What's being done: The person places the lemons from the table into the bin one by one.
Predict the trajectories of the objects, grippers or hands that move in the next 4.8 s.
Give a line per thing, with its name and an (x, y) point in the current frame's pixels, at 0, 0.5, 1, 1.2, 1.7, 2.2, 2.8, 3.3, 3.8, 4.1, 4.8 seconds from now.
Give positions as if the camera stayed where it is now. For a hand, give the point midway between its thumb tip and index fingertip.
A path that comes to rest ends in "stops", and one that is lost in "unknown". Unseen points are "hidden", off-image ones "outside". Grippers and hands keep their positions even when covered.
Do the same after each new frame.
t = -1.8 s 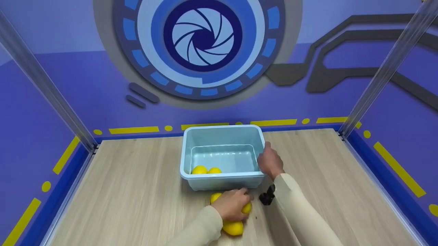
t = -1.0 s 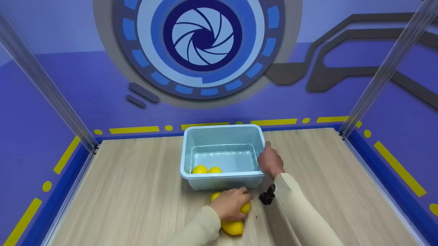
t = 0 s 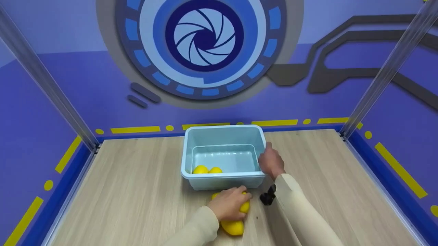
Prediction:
yellow lemon: (242, 205) (242, 204) (240, 203) (239, 202) (239, 201) (238, 200) (240, 199) (241, 196) (239, 190) (238, 187) (232, 178)
left hand: (251, 208) (250, 208) (249, 207) (250, 206) (249, 206) (248, 205) (251, 205) (253, 202) (251, 195) (251, 192) (244, 180)

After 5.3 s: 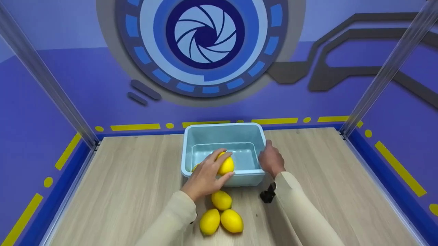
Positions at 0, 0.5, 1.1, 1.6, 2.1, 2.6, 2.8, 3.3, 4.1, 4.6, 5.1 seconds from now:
yellow lemon: (224, 164) (214, 153) (210, 151) (211, 151) (217, 155) (220, 161) (220, 164) (224, 166) (246, 164) stops
left hand: (236, 165) (225, 154) (222, 153) (222, 154) (223, 157) (225, 163) (225, 166) (227, 168) (231, 166) stops

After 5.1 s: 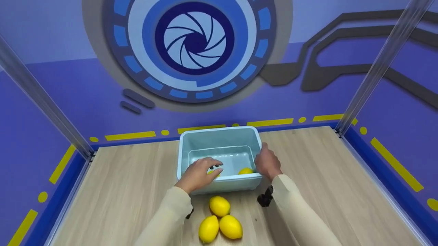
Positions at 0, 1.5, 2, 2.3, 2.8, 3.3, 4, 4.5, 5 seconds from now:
left hand: (226, 170) (229, 176) (229, 180) (228, 183) (227, 186) (227, 190) (227, 196) (226, 199) (226, 202)

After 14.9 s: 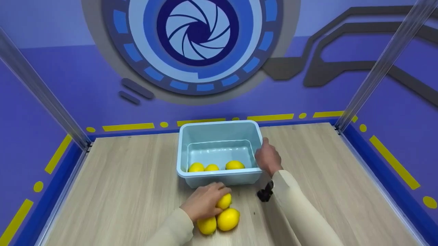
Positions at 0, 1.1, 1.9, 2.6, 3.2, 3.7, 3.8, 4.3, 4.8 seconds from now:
yellow lemon: (223, 200) (224, 199) (224, 197) (225, 196) (227, 194) (228, 193) (228, 192) (227, 188) (224, 183)
left hand: (230, 202) (232, 201) (232, 199) (232, 198) (235, 196) (236, 195) (236, 194) (234, 191) (232, 185)

